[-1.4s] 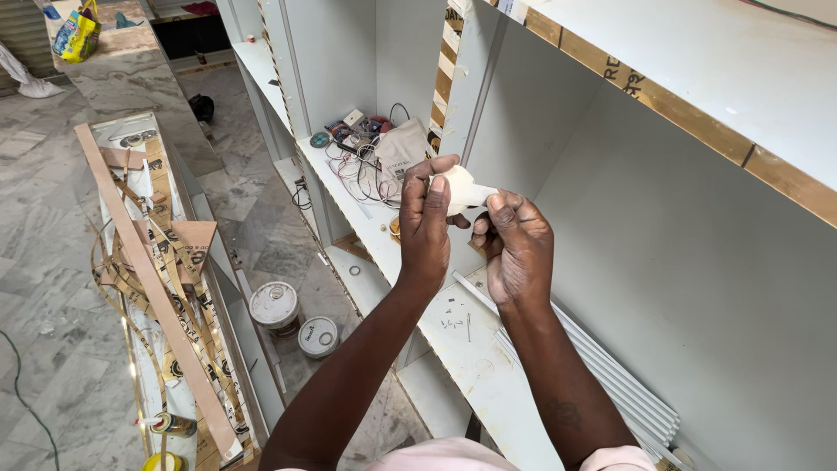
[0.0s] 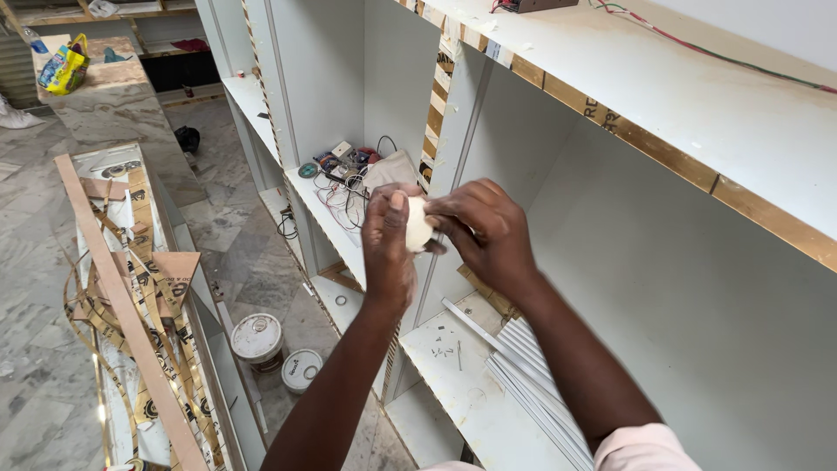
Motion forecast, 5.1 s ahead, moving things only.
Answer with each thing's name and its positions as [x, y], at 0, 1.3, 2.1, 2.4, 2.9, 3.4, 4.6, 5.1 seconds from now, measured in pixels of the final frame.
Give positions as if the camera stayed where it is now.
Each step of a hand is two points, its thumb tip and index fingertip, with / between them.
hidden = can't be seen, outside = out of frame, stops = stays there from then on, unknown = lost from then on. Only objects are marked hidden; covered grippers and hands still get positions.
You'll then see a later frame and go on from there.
ball of cream masking tape: [416, 224] [427, 244] [419, 221] [409, 217] [405, 210] [405, 215] [423, 256] [412, 236]
strip of masking tape: hidden hidden [494, 199] [456, 229] [432, 221] [434, 225] hidden hidden
left hand: [394, 200]/[412, 197] [408, 214]/[434, 218] [404, 213]/[415, 193] [364, 207]/[402, 187] [389, 217]/[396, 186] [396, 215]/[395, 193] [413, 216]/[433, 236] [422, 239]/[412, 211]
right hand: [432, 221]/[433, 209] [517, 46]/[531, 31] [493, 202]/[500, 198] [492, 225]/[495, 217] [442, 242]/[448, 227] [456, 235]/[464, 236] [458, 177]/[454, 159] [519, 32]/[545, 27]

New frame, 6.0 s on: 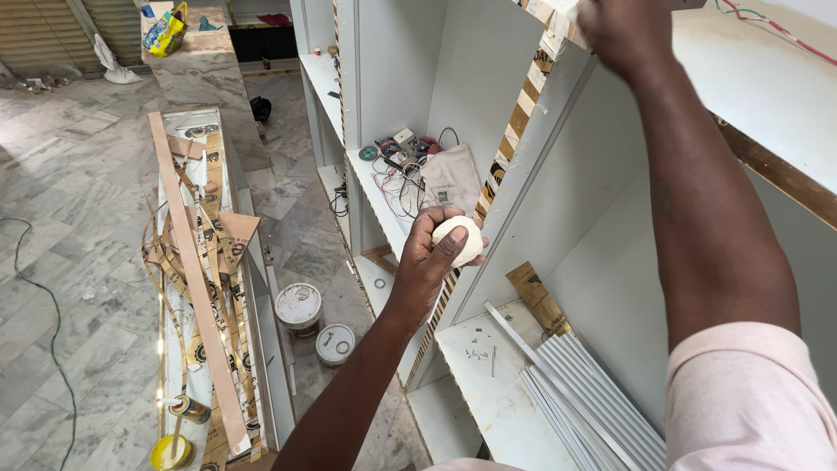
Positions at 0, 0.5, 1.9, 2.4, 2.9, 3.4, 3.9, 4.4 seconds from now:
ball of cream masking tape: [458, 241] [457, 240] [441, 236] [461, 254] [448, 274] [465, 279] [510, 304] hidden
strip of masking tape: [573, 16] [537, 56] [477, 242] [486, 249] hidden hidden hidden hidden
left hand: [456, 230]/[458, 214] [453, 229]/[457, 214] [460, 244]/[439, 207] [431, 235]/[458, 225] [422, 228]/[447, 249] [452, 259]/[473, 254] [497, 292]/[511, 280] [507, 301]/[526, 272]
right hand: [586, 7]/[597, 10] [549, 86]/[556, 74] [498, 259]/[495, 251] [492, 257]/[494, 258] [466, 292]/[467, 257] [447, 301]/[477, 265] [503, 314]/[527, 267] [530, 328]/[530, 312]

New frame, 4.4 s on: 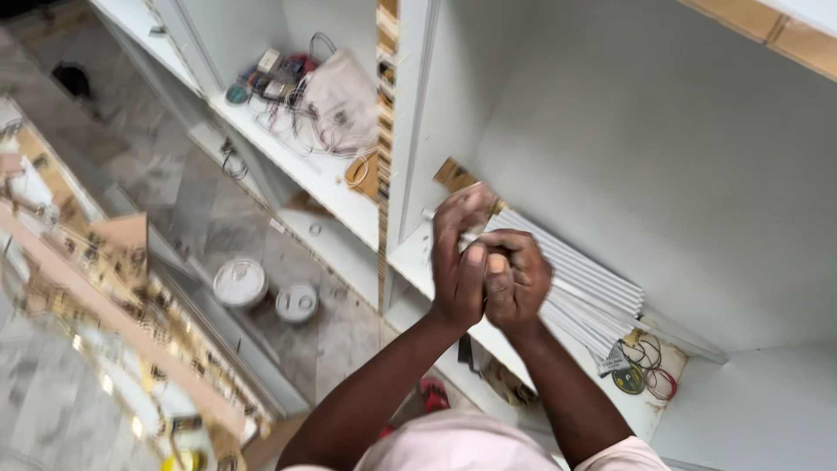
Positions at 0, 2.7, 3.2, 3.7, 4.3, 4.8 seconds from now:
left hand: [470, 240]/[476, 198] [579, 364]/[581, 336] [490, 378]/[498, 361] [499, 367]/[500, 356] [501, 374]/[507, 358] [504, 371]/[510, 356]

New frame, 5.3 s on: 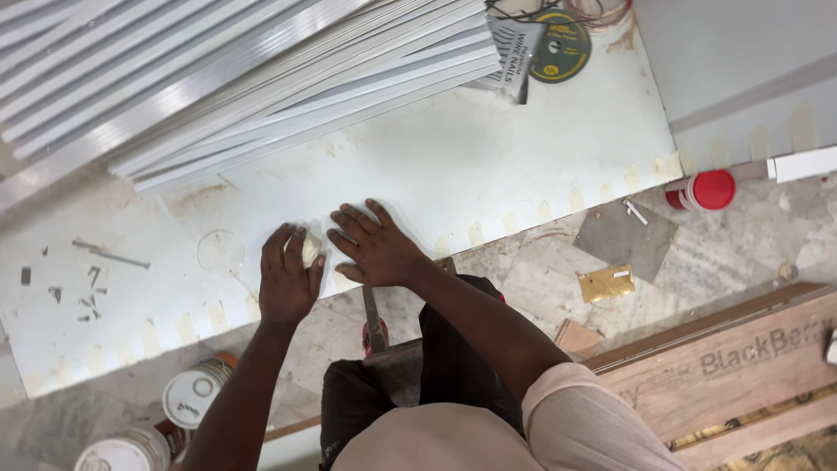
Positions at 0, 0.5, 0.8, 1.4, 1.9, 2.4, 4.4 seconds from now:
ball of cream masking tape: [309, 250] [289, 257] [276, 273] [206, 304] outside outside hidden
worn wooden stool: [396, 369] [396, 369] [396, 369] [389, 443] [290, 469] outside [271, 395]
left hand: [321, 257]/[300, 229] [302, 263]/[287, 231] [290, 278]/[276, 246] [229, 312]/[203, 274] outside outside unknown
right hand: [338, 267]/[334, 230] [299, 269]/[295, 230] [284, 287]/[282, 243] [375, 406]/[392, 377] [342, 444]/[384, 433] [342, 432]/[375, 433] outside/[263, 456]

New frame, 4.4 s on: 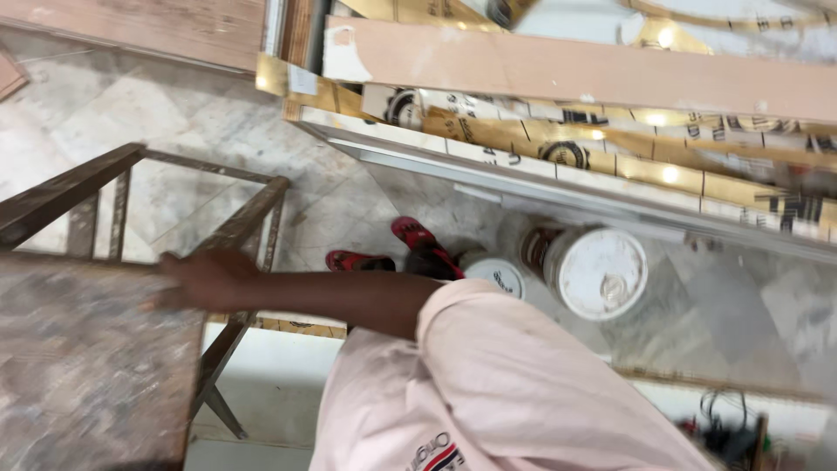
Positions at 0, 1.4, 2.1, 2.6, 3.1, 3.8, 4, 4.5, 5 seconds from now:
worn wooden stool: [92, 360] outside [41, 422] [150, 455] outside outside outside outside outside
right hand: [152, 310]/[180, 278] [192, 286]/[230, 272] [237, 284]/[265, 282] [326, 318]/[351, 315] [384, 353]/[407, 346] [282, 360]/[333, 338] [287, 353]/[337, 334] [317, 338]/[347, 333] [322, 330]/[352, 323]

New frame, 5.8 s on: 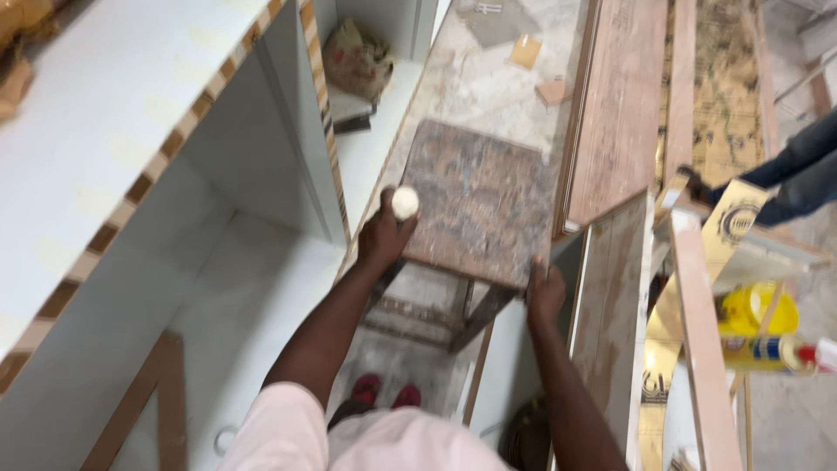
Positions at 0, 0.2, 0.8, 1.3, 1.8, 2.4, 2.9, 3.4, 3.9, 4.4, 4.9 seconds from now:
ball of cream masking tape: [404, 201] [407, 208] [406, 224] [408, 233] [393, 250] [402, 259] [386, 270] [395, 259] [404, 218] [362, 84] outside
worn wooden stool: [476, 203] [475, 203] [478, 215] [483, 228] [473, 261] [484, 272] [468, 266] [475, 259] [453, 256] [447, 218] [447, 218]
left hand: [418, 218]/[390, 187] [418, 226]/[392, 195] [419, 237]/[395, 207] [419, 252]/[397, 221] [408, 262]/[378, 237] [417, 271]/[389, 245] [403, 281]/[370, 258] [410, 270]/[379, 249] [403, 230]/[401, 198] outside outside
right hand: [538, 260]/[533, 274] [537, 265]/[529, 278] [542, 283]/[534, 298] [541, 293]/[532, 307] [522, 314]/[520, 327] [530, 331]/[530, 344] [518, 325]/[519, 335] [516, 304]/[533, 318] [474, 224]/[486, 220] [358, 7]/outside outside

